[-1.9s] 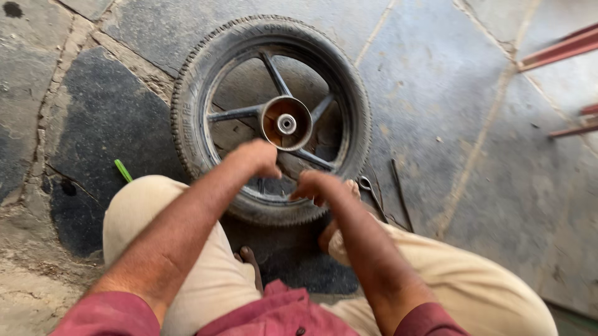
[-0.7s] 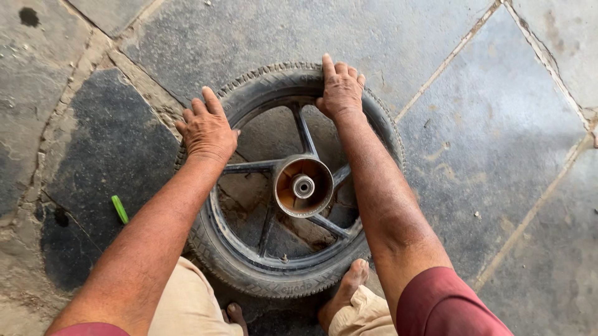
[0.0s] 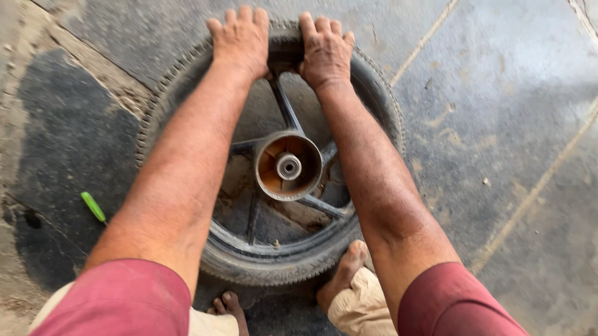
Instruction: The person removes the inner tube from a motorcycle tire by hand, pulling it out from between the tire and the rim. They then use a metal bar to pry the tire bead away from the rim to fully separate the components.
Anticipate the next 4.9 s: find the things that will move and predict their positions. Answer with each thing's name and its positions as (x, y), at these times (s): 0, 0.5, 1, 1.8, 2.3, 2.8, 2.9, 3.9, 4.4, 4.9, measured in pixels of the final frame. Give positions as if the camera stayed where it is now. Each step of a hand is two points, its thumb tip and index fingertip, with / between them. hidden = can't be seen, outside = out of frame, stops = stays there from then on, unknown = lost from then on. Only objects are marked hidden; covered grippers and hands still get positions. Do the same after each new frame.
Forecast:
left hand: (264, 70)/(256, 13) (249, 59)/(253, 22) (255, 67)/(257, 8) (260, 54)/(252, 17) (261, 63)/(254, 19) (261, 63)/(255, 22) (261, 63)/(257, 29) (261, 66)/(263, 35) (261, 65)/(263, 36) (262, 48)/(265, 21)
right hand: (296, 61)/(304, 12) (292, 65)/(308, 22) (297, 58)/(304, 35) (278, 106)/(281, 75) (254, 82)/(270, 50) (261, 78)/(276, 69) (263, 78)/(277, 73) (264, 68)/(274, 64) (266, 67)/(281, 84) (287, 76)/(284, 78)

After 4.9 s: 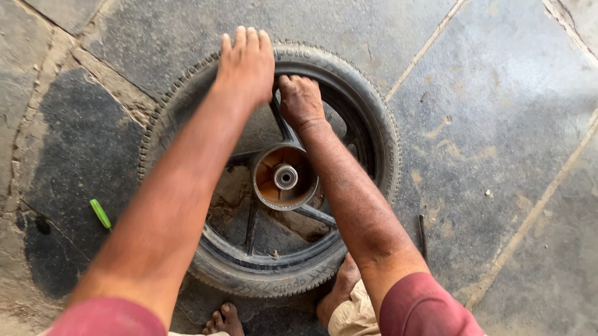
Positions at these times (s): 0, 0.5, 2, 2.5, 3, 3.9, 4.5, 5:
grey-black rubber inner tube: hidden hidden hidden (275, 85) (280, 88) (272, 81) (283, 83) (289, 125)
spoked motorcycle wheel with black tire: (274, 171) (268, 164) (268, 164) (268, 164) (268, 164) (268, 164) (279, 155) (269, 159)
left hand: (258, 63)/(260, 37) (268, 75)/(259, 84) (265, 80)/(261, 90) (270, 84)/(268, 91) (261, 77)/(257, 80) (267, 100)/(260, 103) (299, 164)/(262, 137) (294, 172)/(265, 143)
right hand: (286, 87)/(283, 89) (284, 90)/(280, 86) (280, 86)/(278, 84) (298, 82)/(295, 82) (292, 82)/(292, 82) (302, 81)/(303, 71) (304, 96)/(306, 88) (313, 160)/(317, 156)

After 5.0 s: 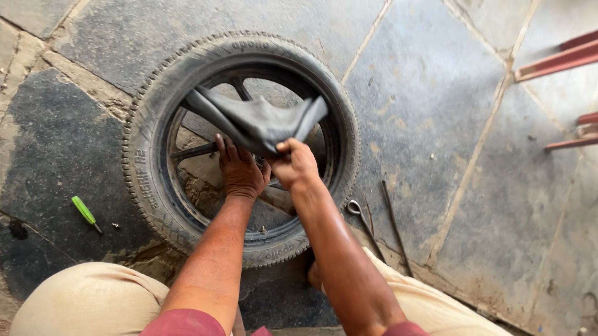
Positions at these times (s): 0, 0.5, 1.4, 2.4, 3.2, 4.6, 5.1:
grey-black rubber inner tube: (258, 121) (249, 125) (269, 108) (269, 108) (269, 108) (269, 105) (254, 60)
spoked motorcycle wheel with black tire: (244, 150) (239, 146) (253, 138) (284, 133) (267, 133) stops
left hand: (269, 159)/(239, 135) (266, 160)/(236, 134) (265, 269)/(267, 249) (278, 235)/(272, 211) (270, 240)/(264, 213) (273, 216)/(253, 205) (272, 216)/(253, 205)
right hand: (283, 144)/(286, 141) (284, 146)/(280, 143) outside (350, 198)/(348, 187) (300, 187)/(298, 179) (308, 119)/(295, 119) (287, 75)/(283, 62)

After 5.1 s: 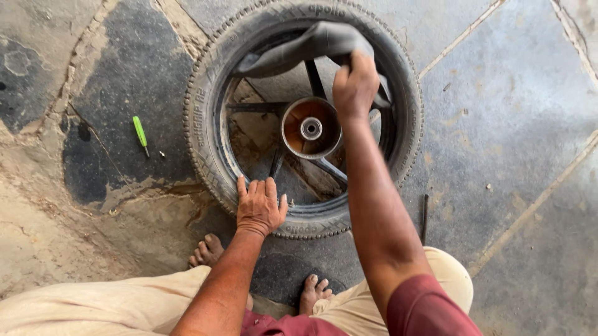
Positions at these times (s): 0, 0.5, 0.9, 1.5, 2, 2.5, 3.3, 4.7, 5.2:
grey-black rubber inner tube: (320, 45) (318, 47) (316, 47) (314, 63) (314, 63) (322, 92) (323, 78) (313, 113) (320, 119)
right hand: (347, 66)/(348, 53) (334, 76)/(356, 46) (337, 80)/(350, 45) (326, 89)/(332, 87) (320, 101)/(319, 97) (303, 151)/(314, 139) (291, 82)/(302, 88) (304, 218)/(306, 215) (401, 150)/(395, 133)

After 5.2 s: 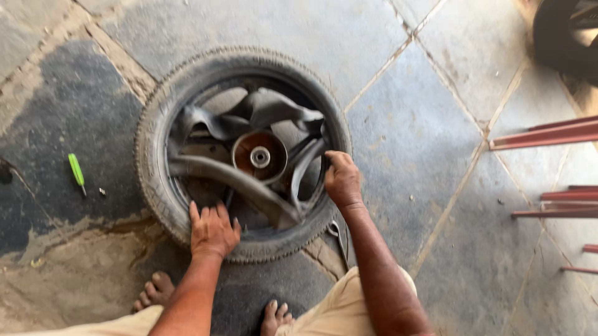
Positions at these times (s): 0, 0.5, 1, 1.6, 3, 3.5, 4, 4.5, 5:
grey-black rubber inner tube: (257, 145) (249, 149) (250, 151) (246, 154) (284, 137) (289, 147) stops
spoked motorcycle wheel with black tire: (246, 154) (248, 153) (250, 151) (248, 155) (252, 152) (260, 144) (265, 154) stops
left hand: (235, 221)/(218, 204) (237, 222)/(218, 203) (237, 222)/(218, 203) (236, 224)/(220, 205) (241, 225)/(220, 203) (238, 223)/(221, 208) (221, 218)/(210, 206) (224, 217)/(213, 212) (232, 219)/(219, 208)
right hand: (329, 165)/(322, 152) (301, 167)/(289, 147) (310, 159)/(309, 152) (302, 172)/(299, 168) (272, 195)/(292, 164) (264, 205)/(260, 203) (265, 226)/(261, 222) (238, 224)/(249, 213) (241, 225)/(248, 215)

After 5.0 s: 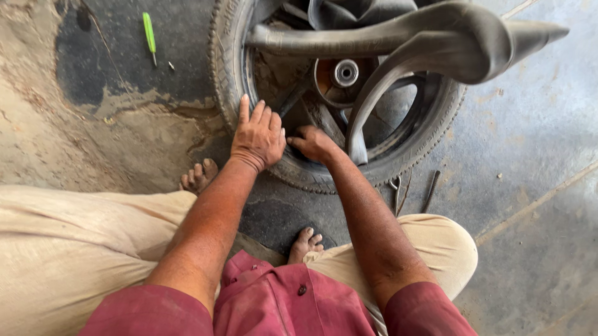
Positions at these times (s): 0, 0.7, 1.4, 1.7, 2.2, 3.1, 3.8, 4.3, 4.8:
right hand: (288, 141)/(297, 133) (287, 139)/(296, 130) (289, 140)/(296, 132) (292, 143)/(294, 132) (288, 134)/(301, 134) (286, 139)/(298, 132) (291, 137)/(300, 129) (297, 141)/(289, 127) (305, 138)/(289, 136)

